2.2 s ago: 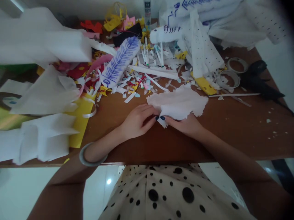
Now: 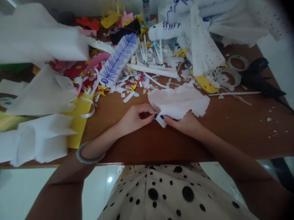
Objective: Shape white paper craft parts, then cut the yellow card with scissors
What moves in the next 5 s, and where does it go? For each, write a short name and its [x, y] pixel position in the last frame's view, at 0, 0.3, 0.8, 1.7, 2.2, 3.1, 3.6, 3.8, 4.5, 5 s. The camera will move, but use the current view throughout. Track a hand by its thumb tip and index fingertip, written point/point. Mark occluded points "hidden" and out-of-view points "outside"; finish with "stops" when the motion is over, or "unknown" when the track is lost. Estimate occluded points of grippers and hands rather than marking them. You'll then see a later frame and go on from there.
ragged white paper sheet: [178, 101] [178, 101] [178, 101] [180, 105] [179, 105] [172, 101] [174, 97] [199, 76] [160, 90] [159, 90]
left hand: [157, 117]/[158, 118] [157, 116]/[158, 117] [158, 116]/[159, 116] [156, 119]/[156, 119] [156, 120]/[158, 117] [155, 113]/[156, 114] [155, 113]/[155, 112] [156, 116]/[156, 113] [156, 112]/[157, 110] [160, 118]/[159, 113]
right hand: [164, 117]/[162, 116] [165, 117]/[163, 115] [164, 117]/[164, 116] [164, 121]/[163, 120] [163, 123]/[164, 123] [167, 113]/[163, 108] [171, 108]/[171, 100] [178, 99]/[185, 106] [168, 110]/[167, 107] [164, 114]/[161, 111]

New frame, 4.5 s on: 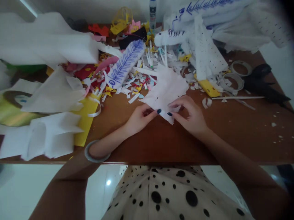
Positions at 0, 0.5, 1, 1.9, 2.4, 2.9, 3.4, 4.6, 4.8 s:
left hand: [161, 113]/[161, 111] [165, 118]/[164, 114] [163, 117]/[162, 115] [161, 119]/[163, 118] [162, 119]/[164, 119] [162, 119]/[164, 119] [163, 119]/[163, 119] [162, 119]/[163, 118] [161, 118]/[162, 117]
right hand: [173, 111]/[171, 108] [169, 115]/[165, 112] [171, 114]/[165, 112] [167, 117]/[163, 116] [167, 117]/[164, 117] [167, 116]/[164, 116] [167, 116]/[164, 116] [170, 116]/[169, 116] [171, 115]/[170, 115]

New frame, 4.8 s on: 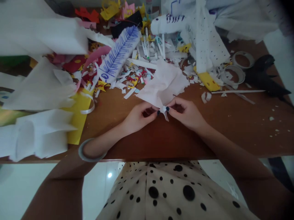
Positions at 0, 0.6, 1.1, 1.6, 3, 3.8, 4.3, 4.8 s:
ragged white paper sheet: [164, 84] [164, 85] [163, 86] [157, 88] [170, 91] [169, 90] [166, 89] [166, 89]
left hand: [158, 115]/[159, 113] [158, 110]/[154, 109] [150, 105]/[148, 106] [142, 104]/[145, 97] [143, 99]/[144, 86] [153, 113]/[159, 110] [157, 118]/[158, 115] [156, 123]/[159, 110]
right hand: [168, 110]/[168, 111] [170, 106]/[172, 107] [221, 76]/[218, 75] [191, 90]/[185, 92] [189, 87]/[202, 70] [171, 116]/[171, 113] [168, 112]/[169, 111] [169, 111]/[169, 112]

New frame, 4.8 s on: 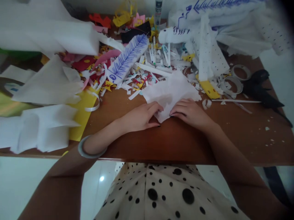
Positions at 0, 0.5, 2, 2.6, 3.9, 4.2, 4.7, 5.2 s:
ragged white paper sheet: [170, 93] [170, 94] [170, 93] [172, 93] [173, 89] [173, 92] [177, 88] [177, 88]
white tape roll: [232, 85] [232, 85] [232, 85] [232, 85] [244, 76] [199, 78] [176, 95] [173, 95]
left hand: [159, 124]/[162, 113] [158, 124]/[166, 112] [153, 121]/[159, 120] [153, 120]/[156, 119] [150, 106]/[146, 106] [152, 108]/[150, 106] [153, 109]/[160, 97] [160, 119]/[169, 104]
right hand: [171, 114]/[171, 116] [171, 112]/[170, 113] [168, 114]/[165, 113] [167, 122]/[160, 119] [241, 86]/[241, 82] [198, 95]/[196, 90] [178, 107]/[177, 103] [173, 110]/[171, 106]

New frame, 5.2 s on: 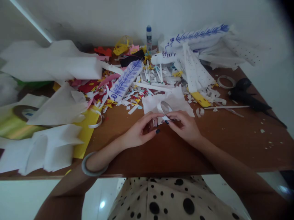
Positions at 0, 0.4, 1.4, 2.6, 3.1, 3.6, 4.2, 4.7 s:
ragged white paper sheet: [168, 103] [168, 103] [168, 103] [168, 103] [168, 103] [168, 103] [169, 115] [174, 114]
white tape roll: [164, 109] [161, 117] [161, 118] [223, 93] [227, 95] stops
left hand: [158, 131]/[164, 117] [158, 128]/[159, 124] [159, 125]/[158, 126] [148, 123]/[158, 108] [156, 134]/[167, 114] [151, 121]/[157, 105] [160, 136]/[168, 129] [157, 126]/[156, 125]
right hand: [169, 121]/[166, 117] [164, 125]/[161, 122] [162, 126]/[158, 128] [220, 91]/[223, 85] [172, 117]/[169, 114] [179, 111]/[178, 111] [175, 115]/[172, 115] [165, 126]/[160, 124]

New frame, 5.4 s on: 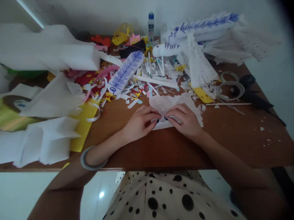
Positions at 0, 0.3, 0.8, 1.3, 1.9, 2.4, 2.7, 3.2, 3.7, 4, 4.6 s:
ragged white paper sheet: [175, 108] [175, 108] [175, 109] [180, 112] [179, 113] [180, 113] [179, 113] [179, 113] [178, 114] [179, 113] [179, 110]
left hand: [156, 121]/[163, 119] [154, 119]/[160, 108] [158, 127]/[161, 107] [160, 130]/[162, 111] [160, 131]/[161, 109] unknown
right hand: [168, 118]/[165, 118] [173, 114]/[169, 115] [167, 123]/[165, 122] [166, 120]/[164, 122] [161, 120]/[160, 121] [161, 121]/[160, 121] [160, 122]/[159, 121] [161, 122]/[161, 120] [174, 112]/[169, 111] [174, 112]/[169, 111] [169, 116]/[165, 113]

